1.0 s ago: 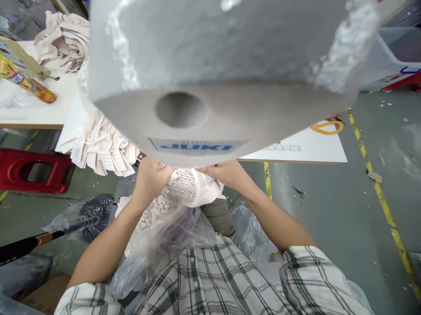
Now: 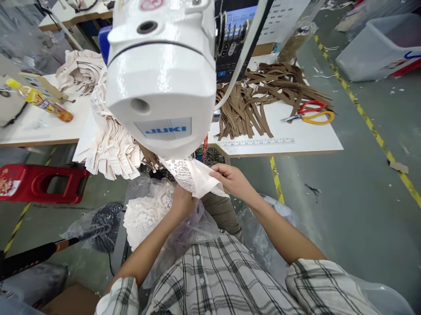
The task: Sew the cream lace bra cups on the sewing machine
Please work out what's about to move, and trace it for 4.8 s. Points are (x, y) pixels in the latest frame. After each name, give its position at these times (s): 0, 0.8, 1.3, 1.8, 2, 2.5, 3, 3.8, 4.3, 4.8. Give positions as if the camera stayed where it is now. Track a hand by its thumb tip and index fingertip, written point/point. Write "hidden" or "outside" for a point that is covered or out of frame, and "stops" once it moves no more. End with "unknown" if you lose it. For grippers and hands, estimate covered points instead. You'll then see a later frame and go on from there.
cream lace bra: (194, 177) (205, 182) (201, 183) (201, 183) (201, 183) (201, 183) (201, 183) (201, 183) (201, 183) hidden
cream lace bra: hidden (160, 205) (158, 223) (206, 217) (210, 216) (188, 180) (189, 179) (197, 180) (213, 221) (188, 175)
left hand: (196, 193)/(200, 182) (150, 202)/(144, 210) (154, 225)/(140, 244) (187, 197)/(187, 201) (203, 200)/(204, 207) (173, 163)/(156, 174) (170, 166)/(154, 171) (160, 164)/(159, 162) (212, 214)/(199, 209) (173, 161)/(163, 167)
right hand: (210, 172)/(210, 177) (202, 182)/(206, 168) (173, 234)/(168, 206) (216, 228)/(227, 228) (215, 214)/(209, 188) (191, 161)/(204, 170) (196, 165)/(194, 168) (217, 186)/(220, 194) (212, 212)/(203, 211) (192, 164)/(198, 167)

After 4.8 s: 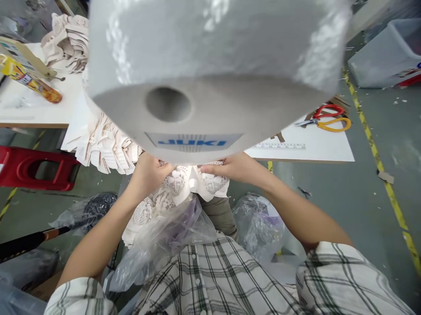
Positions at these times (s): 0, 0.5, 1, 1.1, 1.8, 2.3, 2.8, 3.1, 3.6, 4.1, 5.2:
cream lace bra: (193, 182) (194, 181) (188, 181) (185, 180) (211, 176) (196, 187) (195, 185) (194, 184) (196, 182) (214, 181) (216, 178)
left hand: (176, 164)/(165, 170) (172, 157)/(162, 161) (170, 155)/(167, 155) (170, 156)/(167, 156) (162, 172)/(164, 167) (177, 167)/(160, 182) (174, 163)/(171, 166) (163, 164)/(161, 162) (200, 201)/(194, 182) (175, 184)/(182, 167) (168, 195)/(166, 187)
right hand: (199, 169)/(205, 172) (198, 165)/(204, 166) (215, 177)/(196, 167) (207, 184)/(195, 176) (246, 162)/(241, 164) (197, 171)/(216, 182) (194, 165)/(208, 172) (204, 168)/(214, 176) (216, 176)/(218, 184) (246, 176)/(246, 183) (195, 268)/(201, 251)

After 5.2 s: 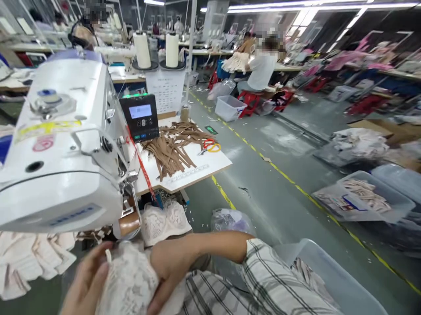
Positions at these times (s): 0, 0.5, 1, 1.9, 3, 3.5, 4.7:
cream lace bra: (132, 280) (159, 279) (132, 246) (134, 242) (163, 272) (130, 238) (133, 237)
left hand: (109, 268)/(109, 259) (158, 252)/(148, 275) (117, 233)/(102, 258) (105, 235)/(96, 246) (155, 270)/(145, 272) (112, 225)/(109, 228) (108, 225)/(103, 227)
right hand: outside/(152, 310) (161, 268)/(148, 236) (138, 225)/(135, 223) (143, 241)/(138, 231) (152, 270)/(150, 276) (130, 223)/(142, 222) (153, 225)/(148, 226)

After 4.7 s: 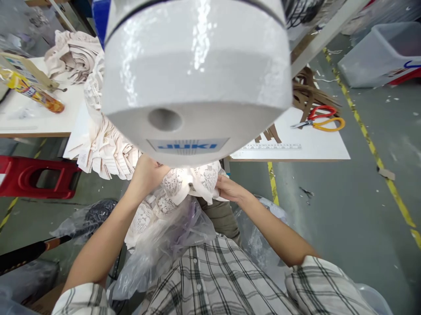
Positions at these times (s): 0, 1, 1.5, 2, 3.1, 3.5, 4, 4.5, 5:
cream lace bra: (191, 182) (194, 194) (195, 188) (193, 186) (210, 184) (210, 186) (216, 181) stops
cream lace bra: hidden hidden hidden hidden (164, 202) (137, 214) (190, 237) (214, 230) (212, 222)
left hand: (174, 162)/(169, 162) (179, 171)/(173, 180) (174, 166)/(167, 176) (189, 200)/(171, 176) (163, 201)/(156, 201) (131, 215)/(125, 233) (193, 231)/(181, 246) (200, 204)/(201, 213) (207, 203)/(191, 217)
right hand: (212, 180)/(201, 177) (195, 175)/(210, 185) (194, 167)/(208, 173) (207, 173)/(215, 182) (223, 181)/(225, 171) (191, 199)/(196, 175) (204, 248)/(201, 209) (223, 243)/(226, 234) (208, 209)/(208, 202)

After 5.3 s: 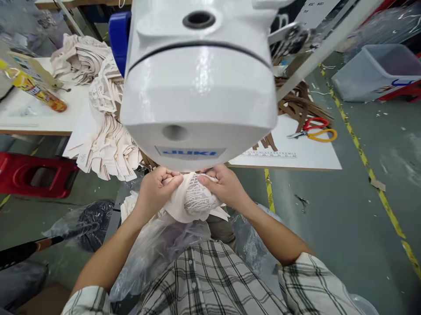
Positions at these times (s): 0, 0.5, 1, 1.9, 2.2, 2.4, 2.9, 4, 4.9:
cream lace bra: (193, 197) (192, 194) (195, 193) (215, 241) (190, 191) (191, 189) (192, 189) (201, 183) (187, 194)
left hand: (180, 178)/(172, 186) (174, 176)/(159, 183) (170, 173)/(167, 176) (211, 230)/(197, 226) (180, 176)/(163, 188) (174, 174)/(158, 178) (178, 165)/(165, 167) (167, 169)/(162, 178) (177, 177)/(157, 187)
right hand: (197, 177)/(199, 174) (196, 171)/(198, 165) (210, 202)/(205, 205) (210, 232)/(199, 228) (197, 180)/(202, 185) (196, 174)/(201, 175) (196, 171)/(201, 169) (228, 171)/(225, 169) (190, 176)/(202, 184)

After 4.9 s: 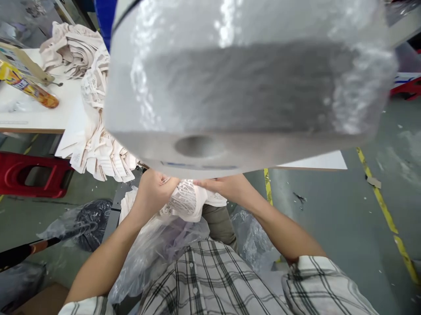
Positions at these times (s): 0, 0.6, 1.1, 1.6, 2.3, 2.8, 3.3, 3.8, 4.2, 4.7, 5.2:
cream lace bra: (189, 198) (191, 195) (191, 194) (191, 190) (204, 186) (203, 191) stops
cream lace bra: hidden hidden hidden hidden hidden hidden hidden hidden (131, 251) (133, 290) (209, 260)
stack of lace bras in clear plastic bag: (157, 238) (157, 238) (157, 238) (157, 238) (160, 282) (149, 281) (129, 272) (119, 280) (130, 280) (119, 264) (119, 264)
left hand: (178, 180)/(156, 192) (174, 174)/(169, 178) (153, 182)/(151, 179) (161, 194)/(157, 189) (138, 242)/(140, 235) (134, 251)/(135, 236) (141, 238)/(135, 225) (138, 252)/(134, 239) (132, 275)/(129, 285) (116, 272)/(122, 267) (203, 236)/(185, 247)
right hand: (193, 179)/(206, 187) (193, 173)/(204, 179) (196, 173)/(203, 178) (200, 182)/(208, 179) (228, 195)/(226, 192) (225, 196)/(231, 184) (158, 267)/(154, 268) (144, 260)/(138, 235) (141, 250)/(139, 232) outside/(164, 297) (216, 248)/(209, 211)

